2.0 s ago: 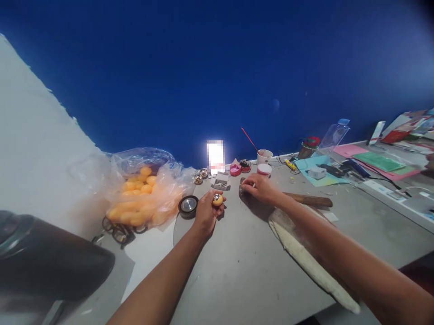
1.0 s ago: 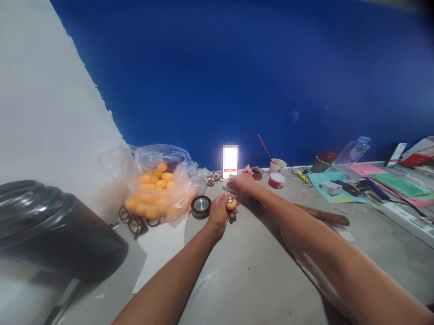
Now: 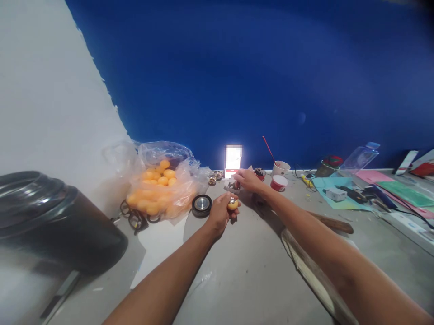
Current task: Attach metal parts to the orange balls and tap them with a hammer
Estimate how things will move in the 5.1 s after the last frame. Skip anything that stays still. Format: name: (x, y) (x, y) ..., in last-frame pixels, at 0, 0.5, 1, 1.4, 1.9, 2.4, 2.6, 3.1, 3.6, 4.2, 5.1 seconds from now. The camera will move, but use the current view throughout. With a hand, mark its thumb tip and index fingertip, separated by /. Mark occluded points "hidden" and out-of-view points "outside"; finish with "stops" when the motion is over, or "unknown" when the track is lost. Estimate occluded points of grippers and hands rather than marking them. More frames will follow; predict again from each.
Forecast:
orange ball with metal studs: (233, 204) (232, 202) (232, 198) (237, 198) (238, 198) (239, 199) (240, 200) (241, 202) stops
left hand: (234, 189)/(236, 198) (231, 187)/(236, 195) (242, 206)/(237, 191) (244, 203)/(238, 193) (241, 201)/(238, 190) (248, 206)/(240, 193) (248, 204)/(241, 192) (246, 210)/(241, 197) (249, 207)/(241, 193) (249, 209)/(245, 198) (249, 209)/(246, 198)
right hand: (235, 177)/(237, 185) (239, 181)/(242, 186) (248, 194)/(251, 200) (255, 188)/(257, 194) (250, 197)/(250, 196) (248, 199)/(248, 199) (247, 201)/(247, 201) (249, 198)/(250, 200) (249, 201)/(249, 202) (247, 203)/(247, 204) (246, 203)/(246, 204)

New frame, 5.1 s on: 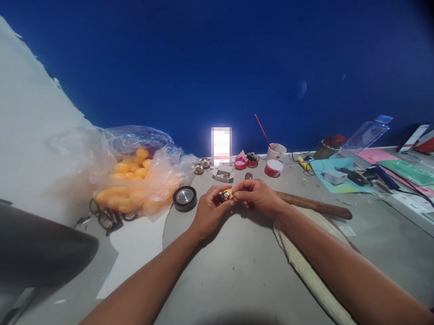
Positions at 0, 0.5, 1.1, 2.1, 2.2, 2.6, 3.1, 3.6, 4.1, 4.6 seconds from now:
left hand: (236, 201)/(234, 189) (236, 202)/(236, 191) (237, 203)/(237, 191) (239, 201)/(235, 189) (239, 202)/(235, 189) (239, 200)/(235, 188) (240, 202)/(238, 189) (240, 200)/(238, 190) (238, 202)/(238, 191) (228, 193)/(231, 188)
right hand: (232, 195)/(234, 196) (233, 198)/(236, 197) (234, 196)/(238, 196) (230, 197)/(236, 195) (230, 197)/(236, 196) (231, 196)/(236, 195) (235, 199)/(237, 197) (235, 197)/(237, 197) (231, 200)/(236, 199) (248, 186)/(248, 186)

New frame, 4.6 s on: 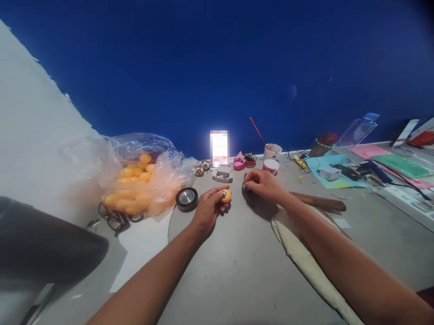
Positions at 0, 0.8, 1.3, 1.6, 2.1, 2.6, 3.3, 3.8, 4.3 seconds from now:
claw hammer with wooden handle: (292, 198) (289, 195) (273, 189) (271, 189) (273, 190) (270, 188) (271, 190) stops
left hand: (227, 192)/(230, 188) (229, 200)/(226, 190) (229, 202)/(232, 195) (230, 200)/(232, 195) (231, 203)/(229, 195) (231, 202)/(230, 194) (227, 204)/(229, 192) (228, 203)/(229, 187) (233, 202)/(232, 192)

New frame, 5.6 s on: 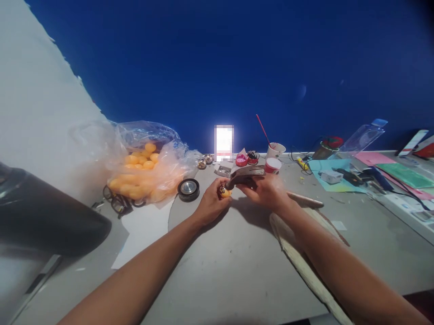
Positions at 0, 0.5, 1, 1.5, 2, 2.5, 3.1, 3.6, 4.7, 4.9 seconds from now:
left hand: (231, 198)/(232, 183) (231, 197)/(231, 190) (224, 198)/(227, 180) (224, 198)/(228, 177) (227, 198)/(226, 191) (227, 196)/(228, 184) (232, 195)/(228, 193) stops

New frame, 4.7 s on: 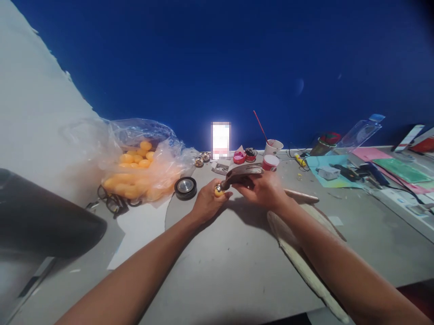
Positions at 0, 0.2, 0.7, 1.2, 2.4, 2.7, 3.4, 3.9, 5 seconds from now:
left hand: (229, 193)/(224, 191) (227, 193)/(226, 189) (229, 194)/(225, 188) (227, 195)/(225, 185) (232, 195)/(227, 191) (231, 194)/(228, 188) (229, 194)/(226, 181) (228, 195)/(227, 184) (232, 193)/(227, 192)

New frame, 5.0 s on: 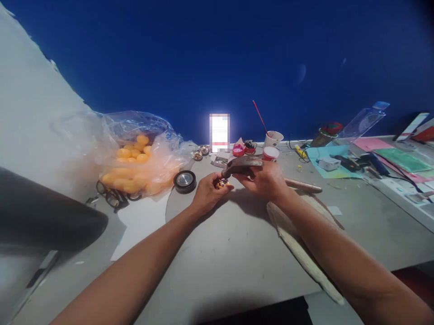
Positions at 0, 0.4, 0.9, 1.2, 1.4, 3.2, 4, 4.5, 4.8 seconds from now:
claw hammer with wooden handle: (270, 176) (269, 174) (270, 174) (270, 174) (269, 174) (291, 171) (288, 179) stops
left hand: (231, 186)/(226, 184) (234, 185)/(225, 188) (232, 188)/(225, 188) (231, 186)/(225, 187) (232, 186)/(225, 188) (222, 181)/(223, 172) (226, 181)/(223, 178) (226, 191)/(230, 180) (226, 191)/(231, 182)
right hand: (235, 173)/(238, 169) (236, 173)/(239, 170) (235, 175)/(239, 171) (235, 176)/(240, 173) (236, 174)/(239, 170) (252, 166)/(253, 163) (252, 176)/(250, 170) (253, 158)/(253, 161) (231, 156)/(232, 160)

